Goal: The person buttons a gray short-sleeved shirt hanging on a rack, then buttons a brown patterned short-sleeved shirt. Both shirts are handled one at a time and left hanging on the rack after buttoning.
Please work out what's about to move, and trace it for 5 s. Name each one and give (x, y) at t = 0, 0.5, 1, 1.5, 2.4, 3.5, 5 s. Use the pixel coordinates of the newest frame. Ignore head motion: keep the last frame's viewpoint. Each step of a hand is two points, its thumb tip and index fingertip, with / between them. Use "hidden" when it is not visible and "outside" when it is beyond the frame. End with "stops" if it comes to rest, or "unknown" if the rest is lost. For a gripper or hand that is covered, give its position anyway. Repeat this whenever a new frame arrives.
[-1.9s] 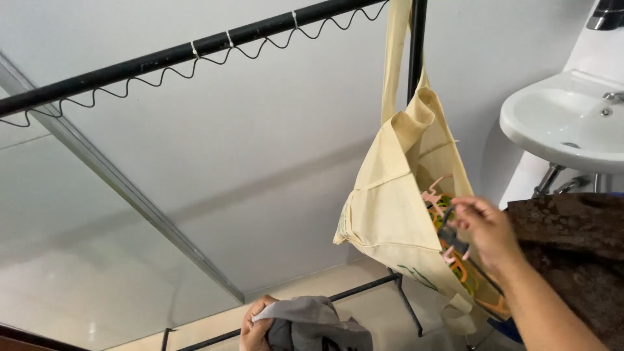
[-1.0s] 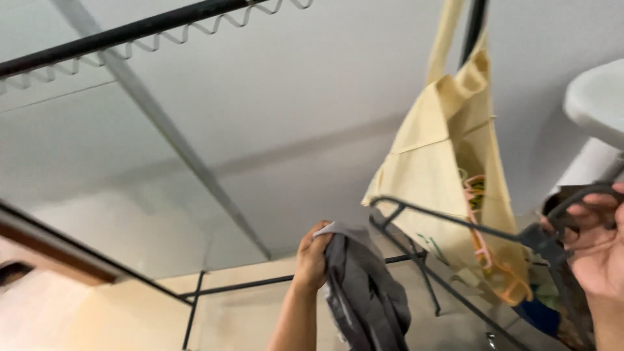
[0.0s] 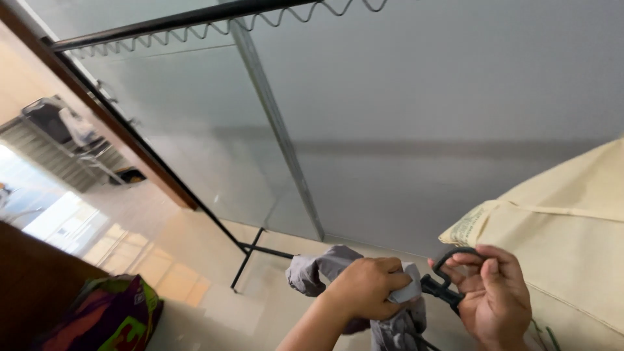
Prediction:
gray short-sleeved shirt: (375, 307) (350, 318) (294, 294) (213, 270) (164, 189) (129, 139) (130, 114)
dark gray plastic hanger: (434, 292) (382, 280) (287, 253) (191, 238) (130, 185) (109, 130) (111, 89)
left hand: (412, 300)/(402, 287) (341, 284)/(330, 292) (247, 285)/(246, 273) (152, 256)/(152, 268) (108, 191)/(96, 183) (77, 137)/(80, 141) (85, 107)/(85, 101)
right hand: (491, 262)/(478, 252) (377, 289)/(373, 274) (355, 235)/(369, 229) (260, 233)/(253, 212) (177, 157)/(166, 151) (152, 125)/(163, 122) (146, 84)/(161, 84)

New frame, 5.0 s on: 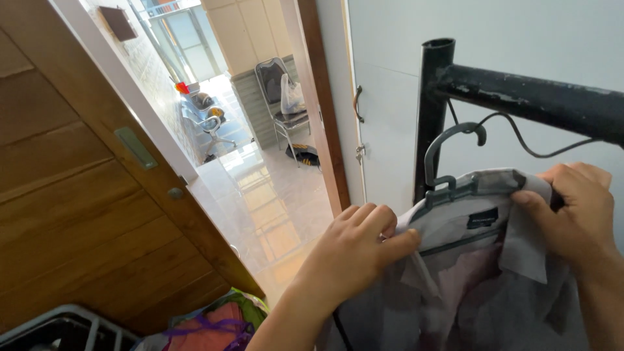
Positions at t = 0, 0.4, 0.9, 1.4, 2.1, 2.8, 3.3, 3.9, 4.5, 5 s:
gray short-sleeved shirt: (468, 278) (474, 292) (479, 300) (469, 303) (461, 301) (462, 310) (466, 314) (467, 319) (466, 315) (474, 317)
left hand: (394, 239)/(409, 238) (405, 233)/(413, 241) (446, 262)/(442, 267) (418, 333)/(416, 306) (413, 297)/(397, 265) (413, 340)/(397, 338) outside outside outside outside
right hand: (518, 194)/(538, 195) (543, 221)/(530, 181) (506, 248)/(518, 207) (468, 335)/(475, 334) (473, 315)/(486, 299) (499, 321)/(504, 337) outside outside outside outside

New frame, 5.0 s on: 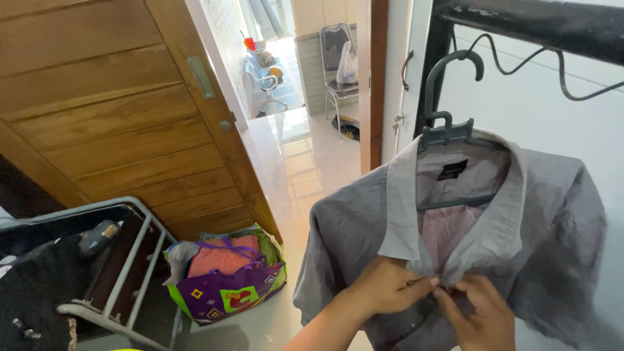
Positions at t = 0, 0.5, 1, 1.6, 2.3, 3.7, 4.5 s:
gray short-sleeved shirt: (444, 252) (440, 250) (434, 252) (436, 250) (426, 249) (420, 262) (426, 263)
left hand: (433, 281)/(412, 292) (429, 290)/(427, 289) (440, 310)/(431, 288) (435, 303)/(433, 287) (414, 313)/(393, 270) (399, 337)/(396, 334) (402, 341)/(394, 340)
right hand: (437, 294)/(450, 292) (441, 298)/(446, 287) (459, 302)/(446, 285) (442, 291)/(440, 291) (428, 306)/(422, 300) outside (417, 349)/(417, 348)

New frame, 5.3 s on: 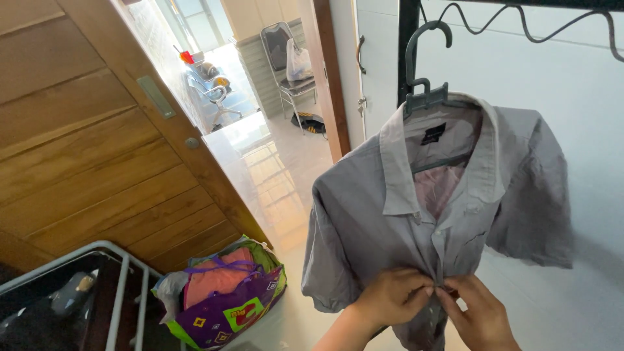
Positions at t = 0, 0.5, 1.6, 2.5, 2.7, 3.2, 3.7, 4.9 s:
gray short-sleeved shirt: (434, 222) (431, 221) (432, 222) (431, 229) (430, 228) (431, 223) (430, 225) (427, 237)
left hand: (428, 290)/(431, 290) (434, 295)/(448, 272) (442, 322)/(435, 296) (434, 319)/(410, 276) (424, 308)/(417, 284) (412, 317)/(403, 296) (381, 317)/(375, 316) (376, 339)/(374, 342)
right hand: (442, 294)/(445, 286) (447, 297)/(446, 286) (450, 297)/(448, 292) (430, 311)/(428, 311) (424, 321)/(424, 314) (448, 307)/(453, 297) (468, 321)/(479, 332) outside

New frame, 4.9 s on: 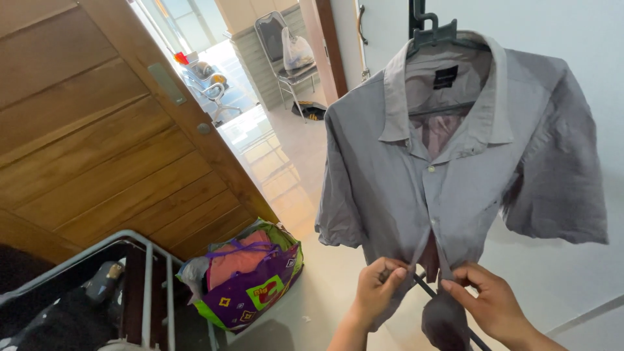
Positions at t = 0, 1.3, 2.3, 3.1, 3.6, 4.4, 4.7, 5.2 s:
gray short-sleeved shirt: (444, 175) (447, 178) (437, 174) (433, 183) (436, 185) (434, 182) (435, 179) (439, 178)
left hand: (404, 270)/(402, 274) (405, 261)/(403, 254) (426, 277)/(420, 283) (420, 283)/(410, 293) (422, 289)/(420, 294) (423, 284)/(423, 283) (427, 281)/(429, 247) (438, 277)/(446, 252)
right hand: (445, 282)/(452, 292) (448, 289)/(460, 297) (439, 279)/(439, 285) (430, 283)/(440, 286) (439, 287)/(442, 279) (435, 278)/(451, 286) (441, 274)/(438, 270) (451, 274)/(443, 260)

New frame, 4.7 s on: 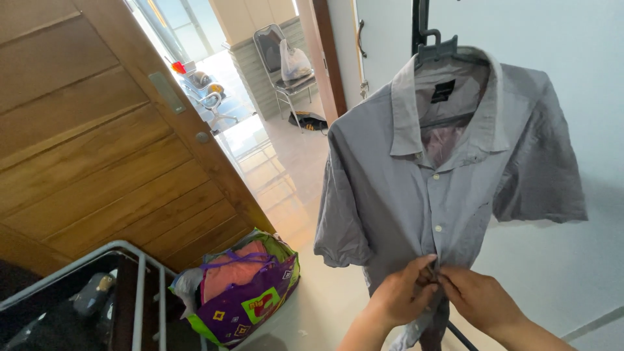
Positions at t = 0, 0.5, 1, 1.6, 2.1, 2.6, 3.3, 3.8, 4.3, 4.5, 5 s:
left hand: (432, 290)/(432, 256) (443, 286)/(450, 261) (447, 294)/(435, 263) (413, 298)/(414, 295) (421, 307)/(416, 309) (429, 318)/(427, 318) (432, 315)/(424, 321) (428, 311)/(429, 310) (419, 310)/(421, 309) (419, 315)/(424, 312) (428, 321)/(426, 319)
right hand: (444, 284)/(440, 279) (453, 284)/(445, 270) (452, 291)/(449, 286) (464, 293)/(459, 282) (471, 304)/(475, 310) (441, 313)/(449, 320) (446, 316)/(442, 311) (444, 306)/(439, 303) (440, 307)/(431, 302) (437, 314)/(439, 312) (435, 323)/(435, 310)

